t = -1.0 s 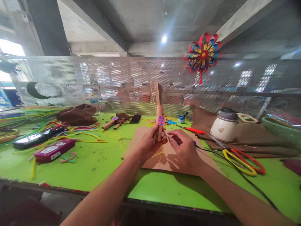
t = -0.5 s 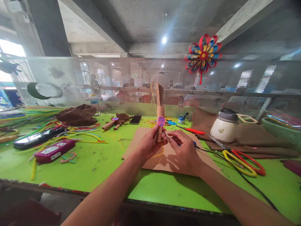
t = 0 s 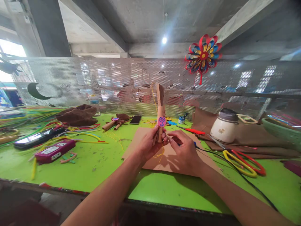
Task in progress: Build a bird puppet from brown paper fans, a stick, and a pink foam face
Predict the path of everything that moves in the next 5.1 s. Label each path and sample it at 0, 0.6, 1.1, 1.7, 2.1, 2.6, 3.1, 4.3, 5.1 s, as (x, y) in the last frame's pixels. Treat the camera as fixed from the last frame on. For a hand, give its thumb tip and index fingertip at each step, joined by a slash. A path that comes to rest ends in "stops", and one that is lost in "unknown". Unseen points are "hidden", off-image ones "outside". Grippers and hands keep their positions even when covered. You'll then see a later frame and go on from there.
brown paper bird puppet with pink foam face: (161, 120) (160, 120) (160, 121) (157, 120) (161, 122) (160, 120) (171, 127) (160, 121) (161, 121)
blue hot glue gun: hidden hidden hidden hidden (185, 136) (185, 136) (185, 136) (181, 134) (186, 126)
left hand: (159, 125)/(165, 131) (158, 133)/(163, 129) (166, 135)/(160, 137) (165, 132)/(168, 130) (169, 133)/(172, 134) (166, 127)/(169, 132) (174, 134)/(175, 141) (167, 130)/(164, 136) (167, 133)/(161, 138)
right hand: (170, 140)/(168, 137) (171, 139)/(168, 137) (171, 137)/(168, 136) (169, 137)/(166, 139) (162, 142)/(163, 147) (171, 134)/(171, 141) (186, 121)/(183, 121) (183, 140)/(181, 136) (184, 129)/(182, 135)

